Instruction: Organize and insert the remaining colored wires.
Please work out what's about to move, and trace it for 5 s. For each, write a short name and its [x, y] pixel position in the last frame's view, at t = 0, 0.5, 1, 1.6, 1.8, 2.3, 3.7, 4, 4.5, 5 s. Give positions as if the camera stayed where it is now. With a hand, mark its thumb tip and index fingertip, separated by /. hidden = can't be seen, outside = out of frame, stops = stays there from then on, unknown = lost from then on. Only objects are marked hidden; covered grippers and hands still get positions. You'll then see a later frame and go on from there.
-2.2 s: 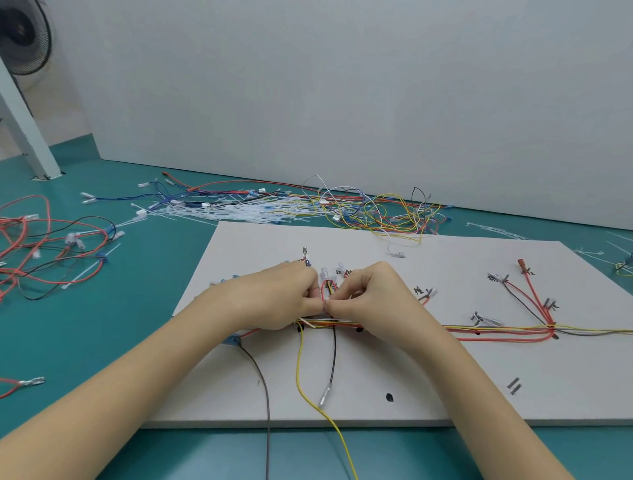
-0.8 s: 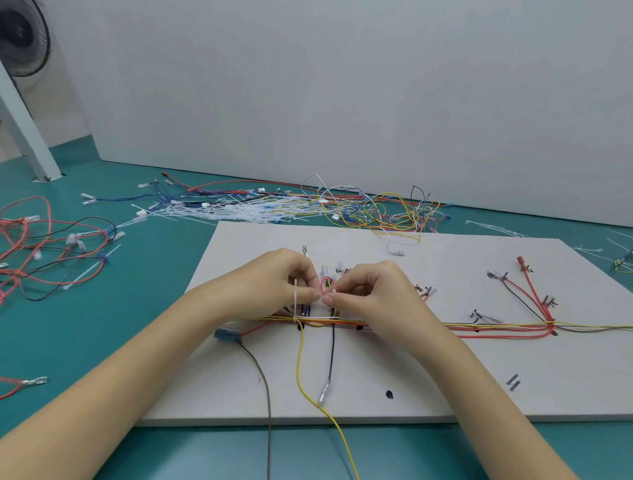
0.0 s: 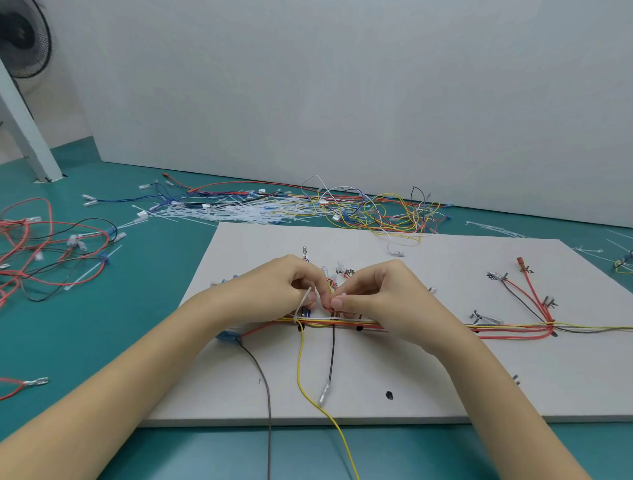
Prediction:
white zip tie: [318, 299] [319, 309] [328, 292] [326, 280] [333, 288] [334, 287] [334, 287] [335, 287] [338, 284] [338, 301]
left hand: [312, 296]/[330, 307] [309, 297]/[329, 316] [325, 289]/[336, 288] [326, 291]/[328, 278] [336, 290]/[334, 285] [338, 290]/[340, 287] [341, 294]/[341, 286] [340, 295]/[339, 289] [338, 298]/[337, 295] [335, 301]/[332, 302]
right hand: [329, 303]/[330, 304] [331, 299]/[329, 304] [331, 284]/[332, 287] [339, 284]/[332, 281] [337, 285]/[327, 281] [340, 282]/[331, 281] [336, 281]/[336, 287] [337, 280]/[336, 287] [343, 274]/[341, 280] [340, 296]/[347, 304]

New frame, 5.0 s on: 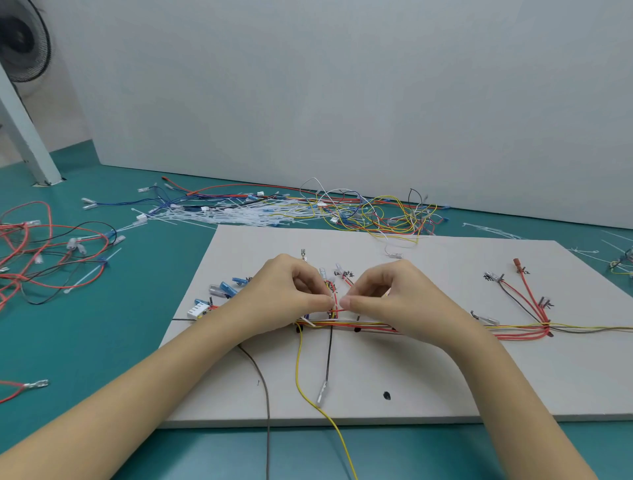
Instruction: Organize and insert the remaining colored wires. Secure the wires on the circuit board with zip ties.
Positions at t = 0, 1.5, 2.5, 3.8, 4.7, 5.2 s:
white zip tie: hidden hidden hidden [207, 210] [362, 251] [418, 285]
left hand: [332, 302]/[330, 303] [326, 299]/[330, 305] [306, 259]/[309, 263] [206, 210]/[209, 212] [356, 235]/[355, 248] [344, 321]/[337, 310]
right hand: [337, 297]/[345, 305] [332, 278]/[346, 301] [405, 270]/[399, 278] [402, 273]/[395, 277] [385, 231]/[372, 235] [412, 283]/[427, 292]

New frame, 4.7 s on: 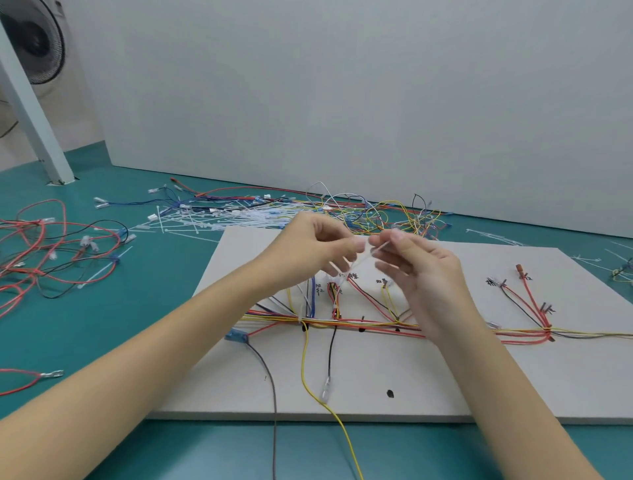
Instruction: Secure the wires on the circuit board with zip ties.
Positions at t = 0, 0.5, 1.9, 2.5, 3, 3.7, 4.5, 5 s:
white wiring board: [409, 324] [409, 323] [380, 302] stops
white zip tie: [368, 253] [422, 288] hidden [413, 275] [412, 268] hidden hidden [518, 344]
yellow and brown wire pair: [307, 390] [307, 390] [307, 390] [307, 390] [291, 336] [363, 287] [364, 314] [363, 343]
left hand: [363, 238]/[361, 250] [349, 321]/[343, 310] [246, 311]/[289, 305] [249, 377]/[280, 345] [283, 317]/[269, 320] [337, 277]/[322, 300] [309, 294]/[306, 309] [313, 339]/[314, 342]
right hand: [391, 234]/[378, 238] [416, 286]/[431, 296] [398, 271]/[410, 288] [396, 272]/[406, 290] [400, 268]/[403, 285] [363, 283]/[348, 307] [441, 316]/[438, 335] [458, 349]/[450, 352]

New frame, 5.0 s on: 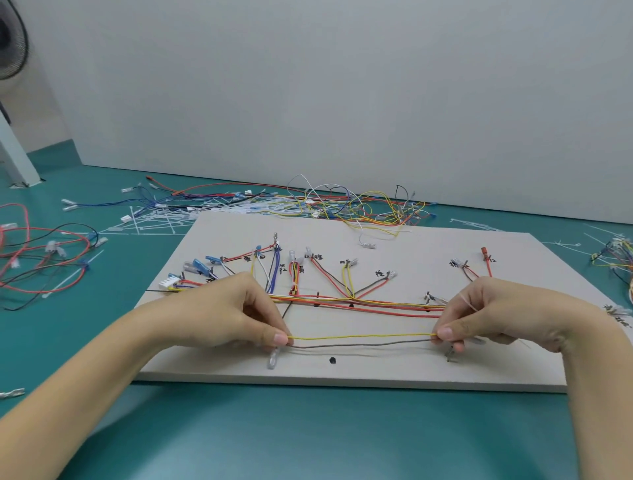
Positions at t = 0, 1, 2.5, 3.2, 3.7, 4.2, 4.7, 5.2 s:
white zip tie: [500, 335] [485, 324] [471, 311] [380, 300] [353, 299] [354, 303] [333, 314] [334, 328]
left hand: [293, 340]/[295, 343] [286, 350]/[289, 346] [282, 351]/[284, 351] [288, 341]/[300, 339] [284, 342]/[297, 342] [283, 344]/[295, 345] [283, 338]/[297, 335] [285, 335]/[316, 338]
right hand: [440, 343]/[434, 346] [454, 355]/[459, 353] [437, 326]/[415, 306] [353, 258]/[331, 275] [355, 262]/[342, 267] [356, 265]/[344, 263] [342, 281]/[338, 278] [339, 287]/[328, 292]

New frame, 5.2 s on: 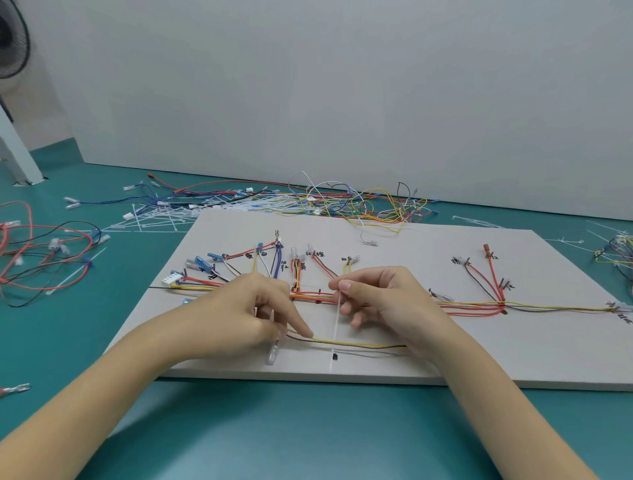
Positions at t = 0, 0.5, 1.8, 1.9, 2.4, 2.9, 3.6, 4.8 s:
white zip tie: [336, 325] [336, 321] [330, 320] [330, 319] [331, 312] [334, 312] [335, 313] [329, 314]
left hand: [286, 331]/[317, 335] [336, 384]/[301, 370] [336, 321]/[322, 339] [336, 321]/[322, 338] [344, 306]/[335, 324] [336, 312]/[333, 325] [335, 329]/[328, 314] [325, 322]/[303, 306]
right hand: [341, 284]/[330, 289] [339, 287]/[328, 290] [336, 292]/[326, 296] [332, 292]/[322, 296] [332, 290]/[325, 295] [334, 290]/[326, 294] [334, 294]/[325, 298] [332, 299]/[321, 308]

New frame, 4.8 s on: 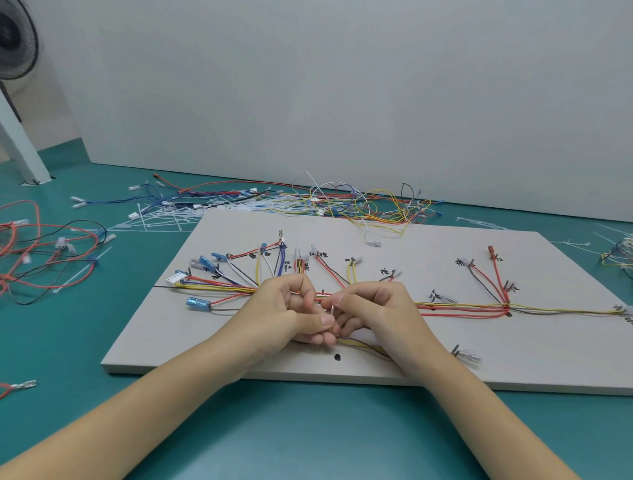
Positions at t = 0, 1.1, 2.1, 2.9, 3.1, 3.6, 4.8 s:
white zip tie: [332, 315] [334, 324] [329, 331] [329, 327] [329, 326] [330, 326] [336, 333]
left hand: [329, 322]/[306, 307] [333, 319]/[329, 308] [338, 318]/[331, 323] [335, 338]/[320, 327] [333, 337]/[320, 329] [337, 322]/[328, 326] [347, 325]/[342, 349]
right hand: [336, 300]/[325, 308] [331, 302]/[330, 313] [334, 290]/[335, 301] [333, 329]/[330, 312] [332, 328]/[332, 314] [337, 335]/[330, 314] [338, 318]/[331, 307]

